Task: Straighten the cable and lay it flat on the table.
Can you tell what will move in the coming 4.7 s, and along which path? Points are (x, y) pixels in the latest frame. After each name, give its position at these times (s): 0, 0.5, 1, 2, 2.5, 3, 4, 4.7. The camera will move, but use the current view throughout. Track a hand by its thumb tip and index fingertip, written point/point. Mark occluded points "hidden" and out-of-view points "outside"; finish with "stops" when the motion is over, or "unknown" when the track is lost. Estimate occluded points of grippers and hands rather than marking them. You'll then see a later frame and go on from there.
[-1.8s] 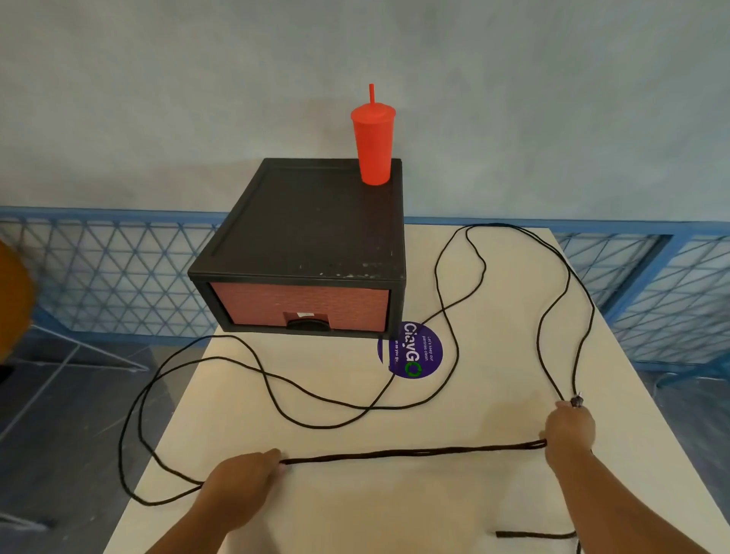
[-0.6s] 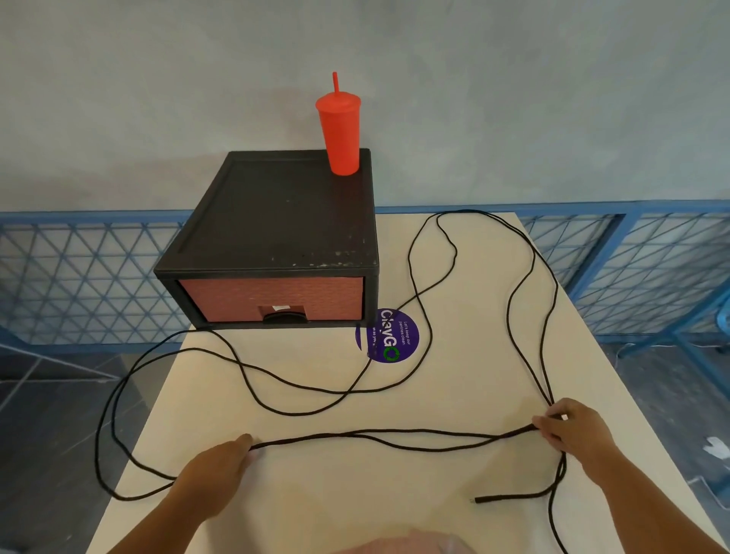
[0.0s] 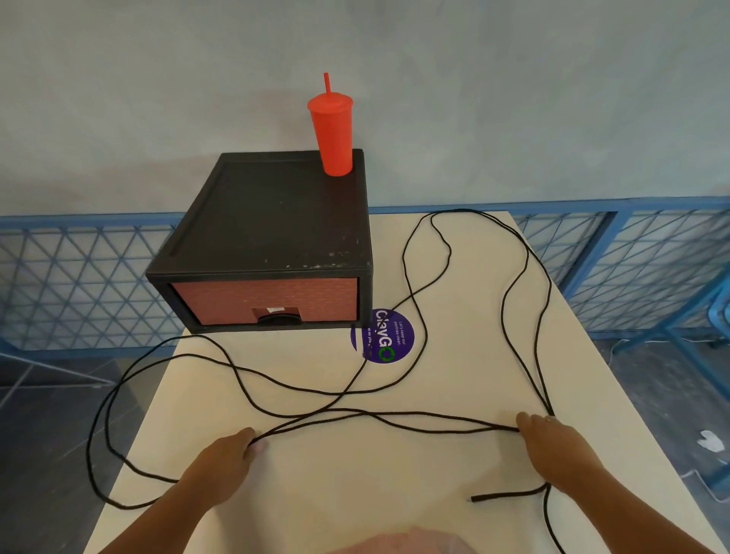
black cable bundle: (376, 391) (370, 387) (334, 386) (370, 381) (370, 385) (366, 388) (386, 381) (381, 386)
left hand: (264, 434)/(258, 444) (240, 442)/(238, 453) (249, 419)/(233, 446) (212, 409)/(177, 436) (195, 396)/(174, 428) (197, 428)/(180, 459) (284, 401)/(295, 374) (234, 400)/(227, 416)
right hand: (537, 442)/(525, 426) (489, 394)/(476, 385) (341, 370)/(348, 379) (546, 377)/(539, 388) (565, 385)/(568, 395) (583, 420)/(590, 443) (551, 433)/(556, 439) (559, 415)/(565, 421)

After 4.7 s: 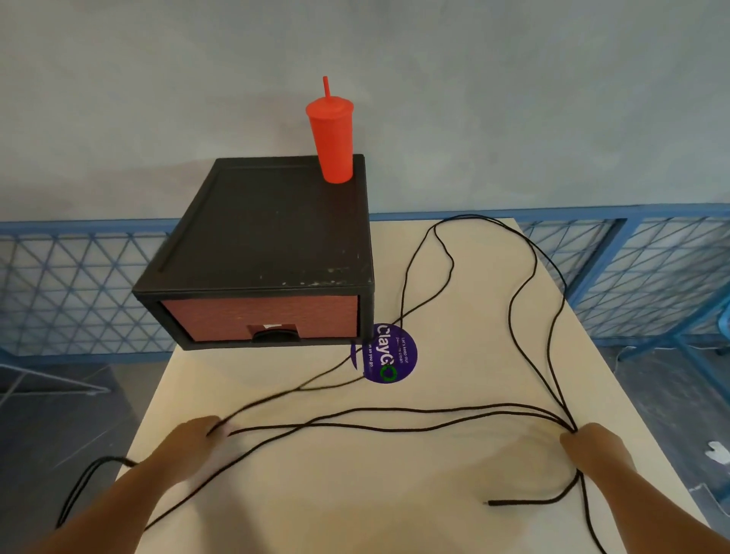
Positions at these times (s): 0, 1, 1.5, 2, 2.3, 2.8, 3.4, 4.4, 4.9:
black cable bundle: (382, 409) (404, 382) (418, 341) (414, 345) (416, 345) (397, 342) (397, 342) (405, 388) (417, 371)
left hand: (227, 425)/(219, 443) (328, 427)/(336, 422) (444, 450)/(460, 467) (419, 447)/(443, 471) (412, 425)/(426, 441) (403, 394)/(427, 390) (426, 410)/(428, 388) (409, 426)/(397, 437) (351, 416)/(341, 428)
right hand: (571, 441)/(577, 446) (507, 422)/(507, 433) (447, 384)/(448, 387) (464, 366)/(462, 368) (466, 364)/(460, 365) (414, 396)/(402, 400) (411, 381)/(392, 390) (452, 389)/(452, 384) (513, 379)/(526, 366)

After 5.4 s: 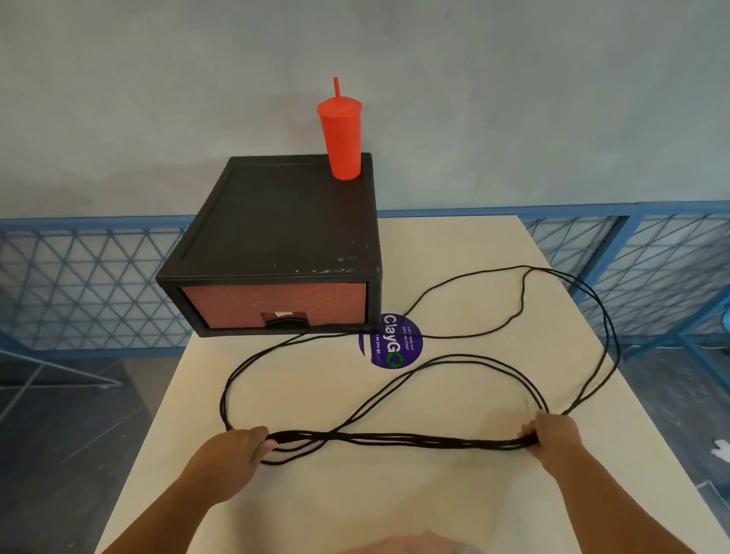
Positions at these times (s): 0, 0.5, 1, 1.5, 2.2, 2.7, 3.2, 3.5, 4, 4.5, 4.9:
black cable bundle: (422, 366) (400, 369) (405, 415) (427, 440) (429, 438) (432, 420) (435, 414) (413, 425) (390, 409) (409, 425) (415, 410)
left hand: (276, 436)/(258, 454) (294, 419)/(281, 424) (249, 427)/(240, 434) (193, 439)/(188, 451) (179, 450)/(166, 459) (219, 446)/(218, 444) (225, 448)/(216, 461) (287, 451)/(282, 405) (426, 459)/(415, 445) (391, 422)/(376, 413) (381, 407)/(364, 399)
right hand: (535, 417)/(533, 420) (355, 447)/(358, 387) (451, 414)/(474, 418) (511, 454)/(543, 456) (515, 446)/(521, 450) (517, 435)/(520, 445) (512, 435)/(519, 444) (481, 456)/(486, 453) (415, 455)/(424, 450) (431, 426)/(443, 423) (492, 412)/(503, 412)

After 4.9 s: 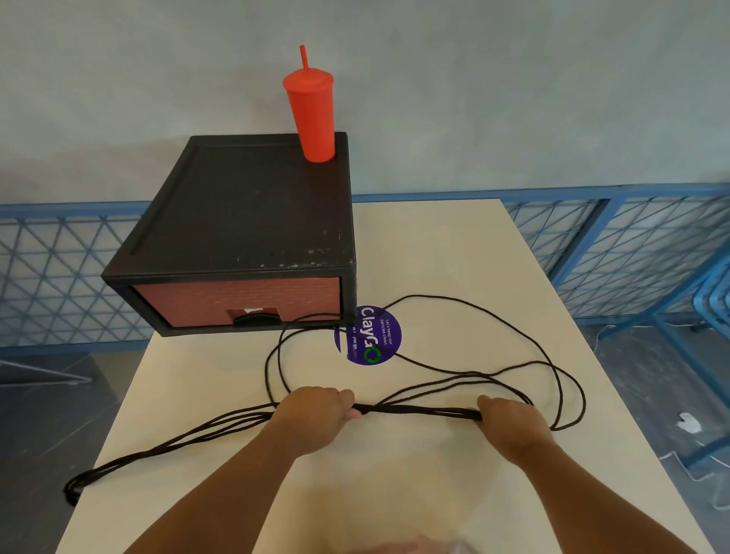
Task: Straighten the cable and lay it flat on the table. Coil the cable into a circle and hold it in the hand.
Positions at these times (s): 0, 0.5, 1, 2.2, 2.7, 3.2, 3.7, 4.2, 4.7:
black cable bundle: (394, 408) (417, 404) (394, 397) (375, 379) (382, 382) (372, 393) (459, 394) (392, 344) (380, 311)
left hand: (356, 407)/(340, 399) (308, 387)/(295, 388) (280, 382)/(266, 390) (337, 388)/(329, 386) (234, 400)/(227, 404) (315, 387)/(308, 388) (276, 389)/(291, 389) (275, 403)/(291, 388) (321, 316)/(330, 355)
right hand: (472, 407)/(483, 405) (532, 402)/(542, 413) (516, 406)/(528, 411) (417, 373)/(413, 371) (526, 379)/(516, 378) (375, 397)/(371, 351) (359, 377)/(364, 359) (379, 342)/(389, 339) (381, 314)/(393, 314)

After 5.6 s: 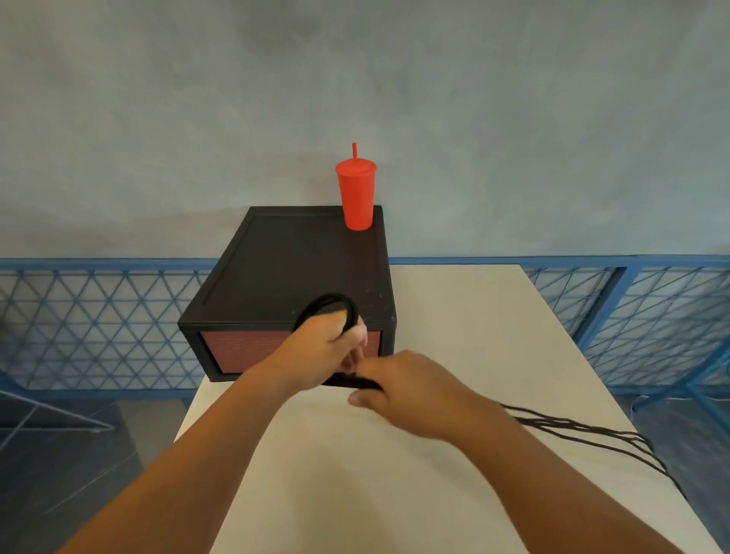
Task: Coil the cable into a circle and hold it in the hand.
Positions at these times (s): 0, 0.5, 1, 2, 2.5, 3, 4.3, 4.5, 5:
black cable bundle: (359, 380) (374, 344) (378, 343) (380, 132) (385, 27) (401, 15) (422, 98) (411, 103) (401, 133)
left hand: (362, 323)/(363, 348) (360, 293)/(358, 345) (357, 282)/(345, 322) (323, 31)/(386, 40) outside outside outside/(401, 53) (446, 17)/(394, 55) (428, 50)/(401, 95)
right hand: (343, 388)/(347, 383) (362, 305)/(355, 318) (364, 267)/(366, 314) (411, 46)/(382, 106) (374, 96)/(364, 114) (365, 106)/(366, 105) (387, 30)/(387, 72) (417, 70)/(407, 78) (408, 88)/(399, 91)

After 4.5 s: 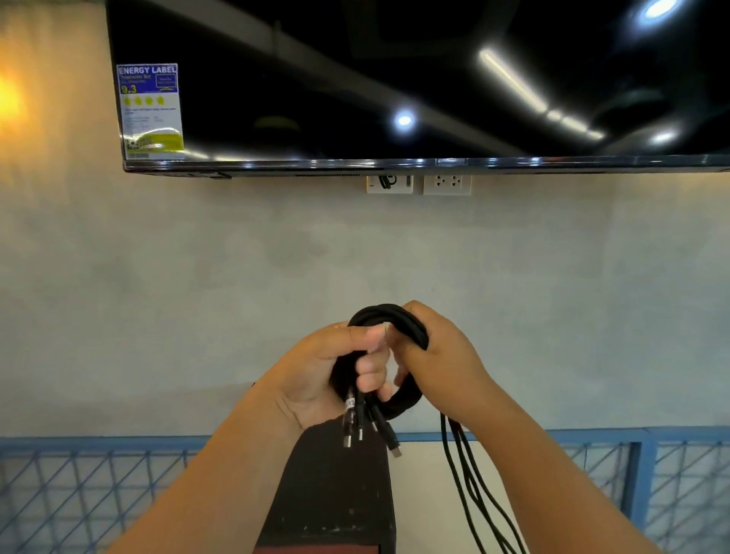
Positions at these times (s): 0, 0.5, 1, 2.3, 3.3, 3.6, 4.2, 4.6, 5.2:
black cable bundle: (386, 368) (380, 383) (359, 358) (396, 372) (390, 397) (390, 399) (384, 387) (354, 349) (393, 415)
left hand: (399, 340)/(370, 352) (394, 339)/(377, 370) (311, 304)/(330, 340) (449, 396)/(412, 408) (405, 358)/(392, 384) (401, 377)/(438, 370) (393, 363)/(429, 327) (400, 339)/(374, 295) (441, 454)/(401, 461)
right hand: (391, 333)/(384, 338) (386, 341)/(380, 342) (417, 344)/(409, 366) (404, 390)/(424, 380) (393, 351)/(402, 372) (394, 369)/(405, 381) (411, 372)/(398, 415) (333, 469)/(335, 478) (389, 453)/(413, 439)

